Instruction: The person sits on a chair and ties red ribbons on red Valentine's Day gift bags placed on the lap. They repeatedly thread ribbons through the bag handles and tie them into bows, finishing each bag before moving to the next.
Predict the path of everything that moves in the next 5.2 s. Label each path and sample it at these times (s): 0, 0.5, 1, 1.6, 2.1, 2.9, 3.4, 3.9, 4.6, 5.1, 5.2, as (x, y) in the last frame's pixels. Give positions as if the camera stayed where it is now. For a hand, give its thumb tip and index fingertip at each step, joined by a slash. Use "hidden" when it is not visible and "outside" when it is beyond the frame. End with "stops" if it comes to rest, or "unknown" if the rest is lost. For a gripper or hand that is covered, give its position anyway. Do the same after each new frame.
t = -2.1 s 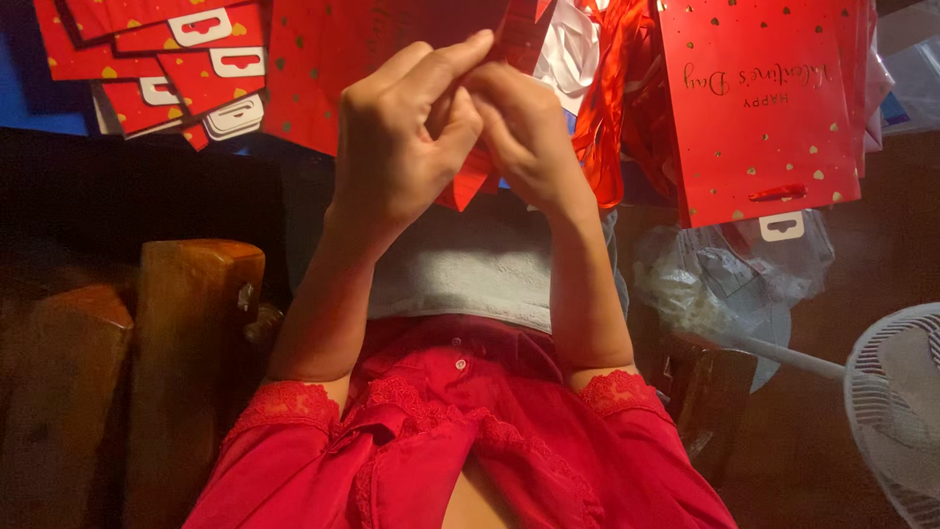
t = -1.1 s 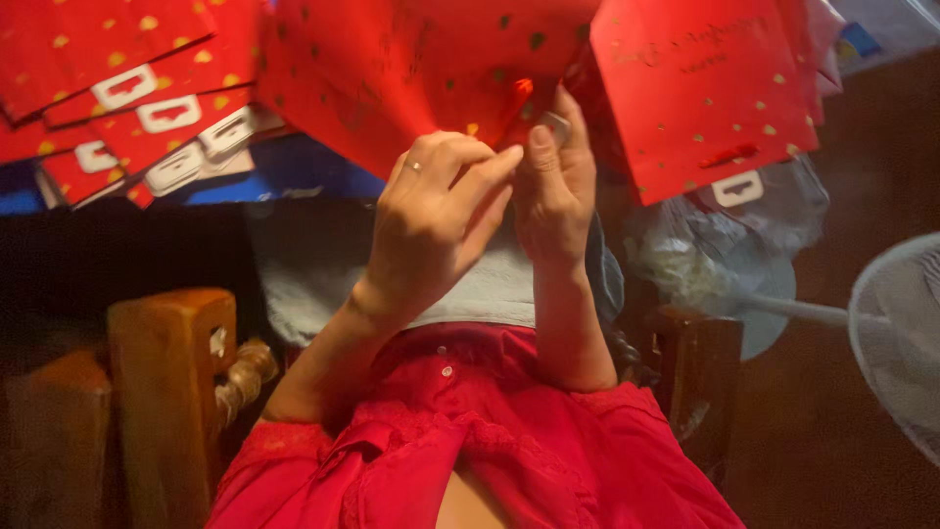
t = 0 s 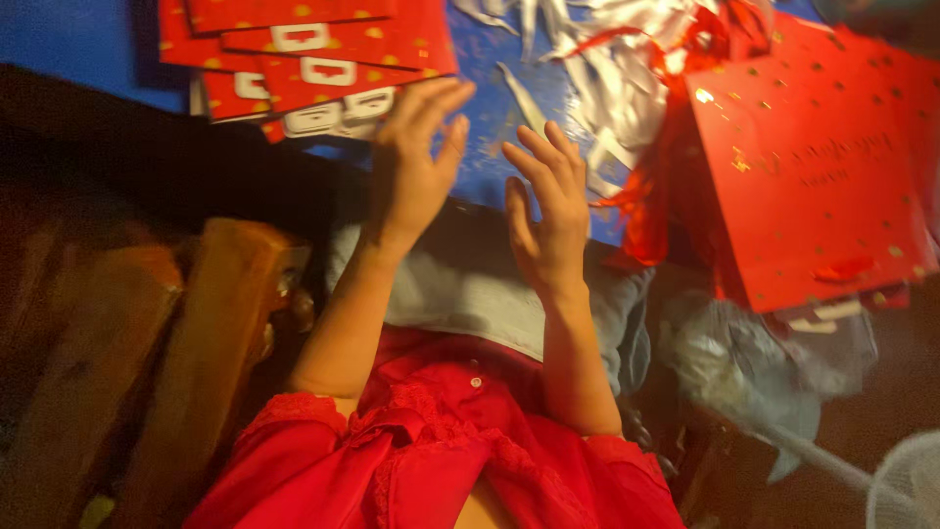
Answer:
red Valentine's gift bag: (291, 12) (323, 5) (381, 53) (434, 82) (452, 82) (473, 100) (473, 100) (469, 106) stops
red satin ribbon: hidden hidden hidden hidden hidden (616, 92) (625, 107) (621, 110) (543, 124) (527, 119) (515, 112)
left hand: (463, 122)/(469, 87) (358, 53)/(336, 20) (433, 147)/(407, 79) (519, 120)/(522, 86) (524, 111)/(525, 81) (572, 158)/(553, 101) (542, 152)/(547, 127) (552, 137)/(549, 129) (537, 121)/(528, 80) (525, 109)/(518, 110) (514, 102)/(511, 105)
right hand: (516, 182)/(509, 147) (470, 150)/(472, 115) (539, 139)/(537, 121) (628, 151)/(623, 135) (583, 53)/(591, 20) (599, 127)/(606, 116) (565, 146)/(570, 137) (559, 145)/(571, 133) (562, 143)/(568, 135) stops

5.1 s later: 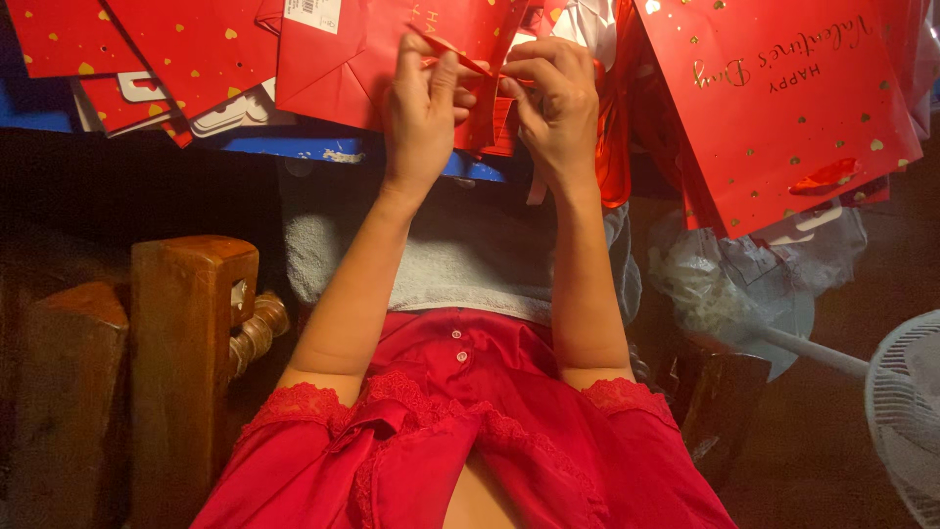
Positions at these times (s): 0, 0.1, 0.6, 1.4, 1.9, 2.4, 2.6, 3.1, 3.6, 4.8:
red Valentine's gift bag: (397, 59) (397, 59) (397, 61) (397, 65) (400, 65) (403, 64) (402, 65) (406, 66) (406, 65) (416, 61)
red satin ribbon: (463, 57) (448, 52) (479, 58) (458, 53) (441, 43) (457, 69) (461, 72) (432, 56) (425, 48) (409, 140)
left hand: (457, 46)/(452, 49) (443, 40)/(443, 45) (490, 85)/(483, 68) (468, 49)/(455, 42) (480, 54)/(455, 49) (484, 110)/(487, 74) (487, 92)/(489, 70) (425, 42)/(430, 28) (442, 53)/(461, 48) (332, 5)/(352, 23)
right hand: (503, 80)/(508, 71) (501, 80)/(507, 72) (509, 85)/(512, 74) (503, 83)/(507, 74) (520, 81)/(521, 72) (512, 83)/(522, 72) (520, 80)/(521, 73) (519, 88)/(520, 72) (524, 84)/(522, 72) (529, 80)/(539, 37)

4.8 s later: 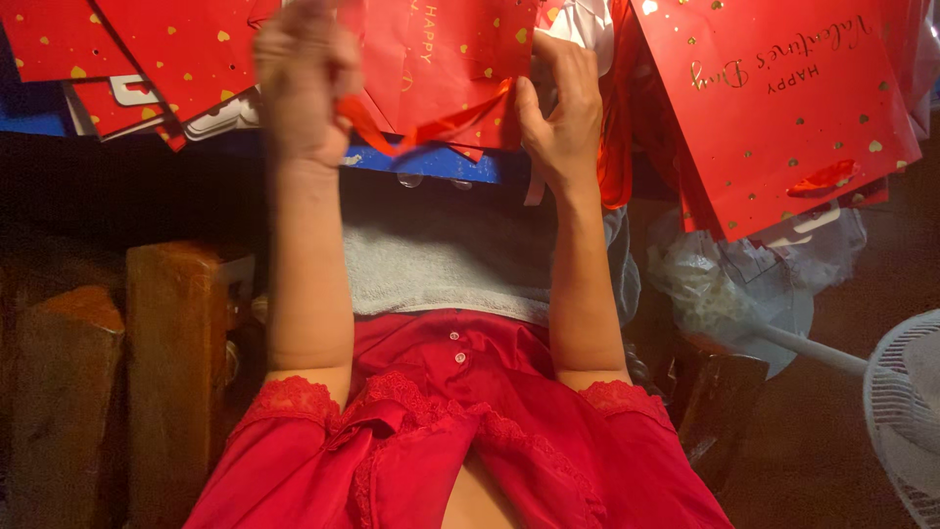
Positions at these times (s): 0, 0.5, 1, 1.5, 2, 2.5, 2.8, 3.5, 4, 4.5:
red satin ribbon: (404, 141) (453, 134) (454, 127) (438, 125) (430, 121) (425, 123) (429, 116) (423, 95) (437, 73) (447, 69)
left hand: (325, 6)/(346, 25) (495, 7)/(481, 16) outside/(493, 7) (497, 0)/(494, 10) outside (482, 1)/(478, 1) (490, 13)/(482, 5) (467, 7)/(468, 5) outside (451, 4)/outside
right hand: (525, 81)/(534, 37) (527, 86)/(531, 19) (514, 95)/(515, 31) (547, 12)/outside (520, 3)/outside outside outside outside outside outside

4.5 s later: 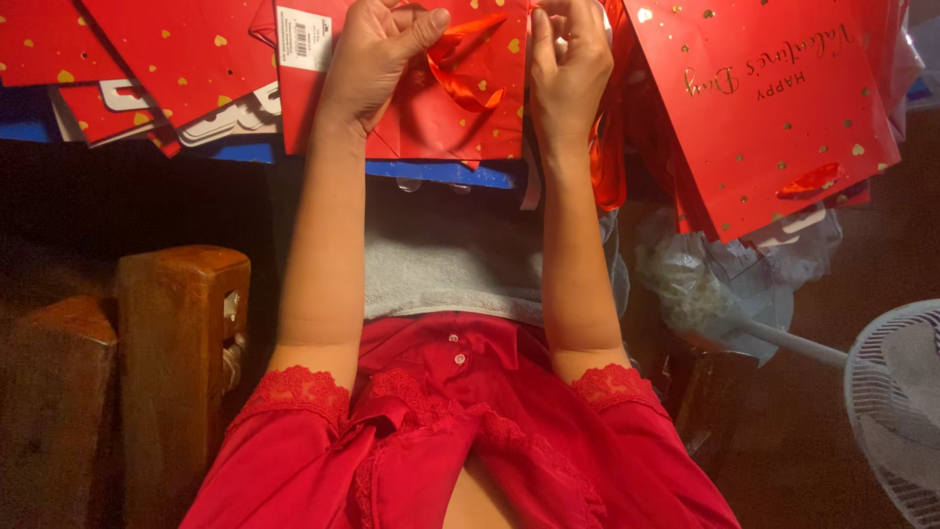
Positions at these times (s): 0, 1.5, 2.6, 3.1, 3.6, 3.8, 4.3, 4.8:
red Valentine's gift bag: (402, 71) (396, 60) (398, 65) (398, 64) (399, 65) (399, 65) (401, 61) (392, 53)
red satin ribbon: (444, 71) (449, 52) (478, 51) (493, 49) (497, 53) (497, 53) (503, 26) (485, 21)
left hand: (449, 6)/outside outside outside outside (454, 6)/outside (459, 5)/outside (519, 45)/outside (470, 54)/outside
right hand: outside (524, 7)/outside (520, 11)/outside (528, 9)/outside (536, 1)/outside (525, 6)/outside outside (511, 47)/(488, 18)

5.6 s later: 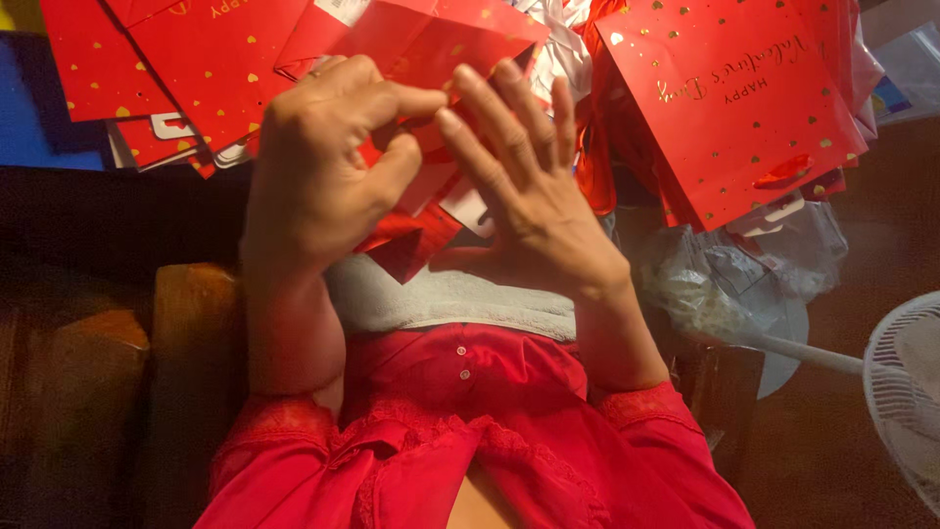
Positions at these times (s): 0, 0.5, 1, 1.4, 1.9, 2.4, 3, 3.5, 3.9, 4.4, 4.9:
red Valentine's gift bag: (419, 110) (420, 82) (369, 110) (364, 109) (361, 104) (381, 113) stops
red satin ribbon: hidden hidden (570, 151) (573, 138) (571, 134) (579, 153) (583, 159) (584, 162) (457, 129) (461, 138) (444, 117)
left hand: (406, 138)/(431, 107) (373, 197)/(367, 177) (477, 135)/(464, 81) (480, 151)/(465, 82) (456, 147)/(451, 111) (454, 139)/(455, 121) (463, 144)/(468, 129) (463, 150)/(468, 134) (438, 115)/(436, 112) (447, 124)/(447, 120) (464, 140)/(463, 119)
right hand: (438, 241)/(448, 118) (518, 128)/(536, 122) (560, 165)/(559, 152) (540, 169)/(543, 167) (507, 135)/(510, 121) (489, 139)/(491, 130) (486, 140)/(486, 132) (482, 150)/(490, 142) (482, 153)/(485, 136) (492, 156)/(498, 138) (490, 153)/(497, 137)

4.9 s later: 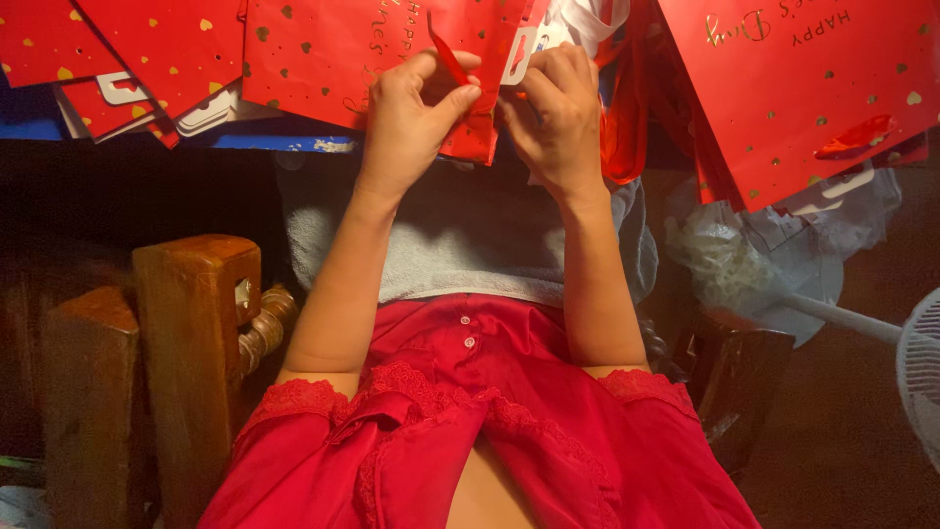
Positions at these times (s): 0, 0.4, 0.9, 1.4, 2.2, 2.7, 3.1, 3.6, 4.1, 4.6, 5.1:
red Valentine's gift bag: (374, 53) (376, 54) (376, 56) (374, 57) (375, 57) (375, 58) (376, 57) (376, 58) (377, 58) (386, 58) (400, 41)
red satin ribbon: (448, 56) (427, 56) (436, 47) (404, 43) (400, 39) (407, 50) (389, 50) (385, 53) (365, 49) (355, 39) (399, 20)
left hand: (472, 85)/(471, 57) (443, 60)/(442, 40) (468, 76)/(465, 59) (458, 68)/(447, 29) (445, 59)/(430, 19) (470, 74)/(463, 40) (447, 58)/(436, 25) (447, 66)/(437, 25) (428, 54)/(410, 14) (220, 15)/outside outside

